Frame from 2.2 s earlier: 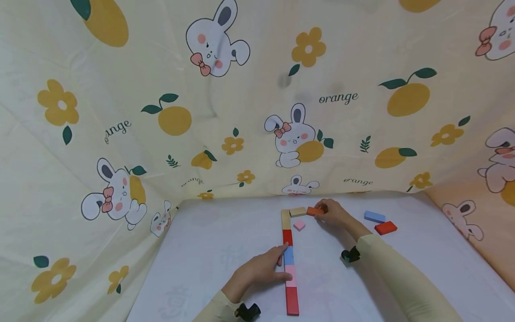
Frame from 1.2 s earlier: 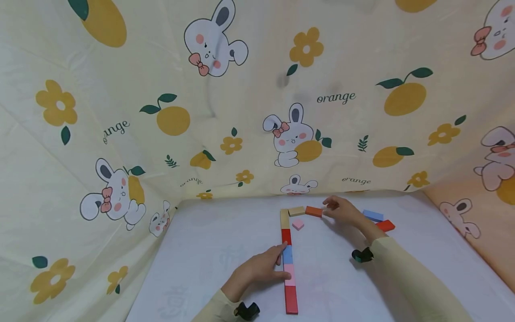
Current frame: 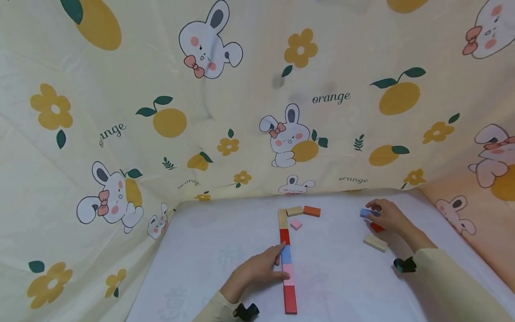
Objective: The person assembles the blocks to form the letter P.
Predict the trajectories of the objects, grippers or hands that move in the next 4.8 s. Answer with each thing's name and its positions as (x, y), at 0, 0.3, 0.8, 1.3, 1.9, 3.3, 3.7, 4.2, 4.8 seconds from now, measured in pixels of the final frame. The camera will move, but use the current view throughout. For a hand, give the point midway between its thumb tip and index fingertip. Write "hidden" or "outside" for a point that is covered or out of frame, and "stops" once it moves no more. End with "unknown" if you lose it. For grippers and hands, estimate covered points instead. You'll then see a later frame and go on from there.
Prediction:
blue rectangular block: (369, 214) (370, 214) (365, 213) (357, 210) (343, 214) (328, 220) stops
right hand: (371, 213) (374, 215) (370, 214) (361, 212) (346, 217) (333, 222) stops

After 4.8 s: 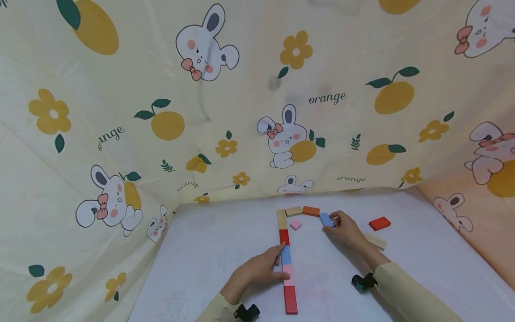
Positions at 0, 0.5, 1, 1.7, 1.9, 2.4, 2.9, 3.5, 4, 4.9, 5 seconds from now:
small pink square block: (295, 224) (295, 224) (295, 224) (295, 224) (295, 224) (295, 225) (296, 225) (297, 233) (296, 239) stops
right hand: (332, 223) (331, 222) (331, 222) (315, 224) (308, 226) (301, 226) (301, 227) (302, 235) (301, 242) stops

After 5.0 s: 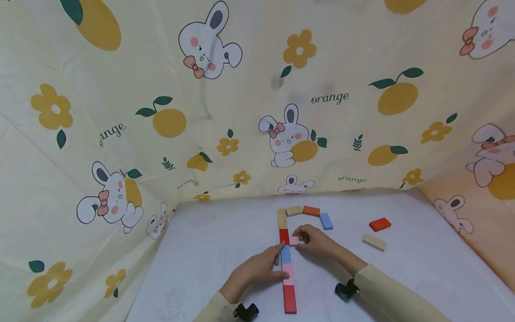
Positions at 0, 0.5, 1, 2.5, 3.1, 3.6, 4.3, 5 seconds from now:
plain wooden rectangular block: (374, 241) (374, 241) (374, 241) (374, 241) (374, 241) (359, 238) (333, 236) (316, 239)
right hand: (299, 242) (299, 241) (314, 238) (377, 243) (377, 242) (362, 239) (336, 237) (320, 240)

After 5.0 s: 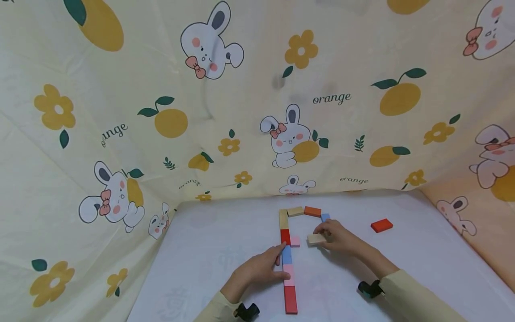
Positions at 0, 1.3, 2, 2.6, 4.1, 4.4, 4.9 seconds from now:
right hand: (321, 240) (312, 241) (312, 241) (316, 236) (389, 227) (390, 229) (385, 228)

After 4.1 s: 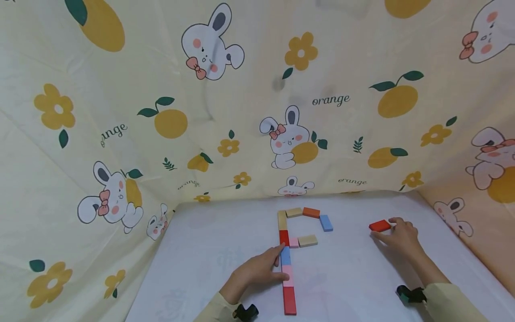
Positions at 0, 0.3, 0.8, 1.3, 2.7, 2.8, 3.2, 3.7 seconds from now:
red rectangular block: (380, 226) (380, 226) (375, 225) (354, 228) (328, 236) stops
right hand: (387, 228) (388, 229) (383, 228) (361, 231) (334, 240) stops

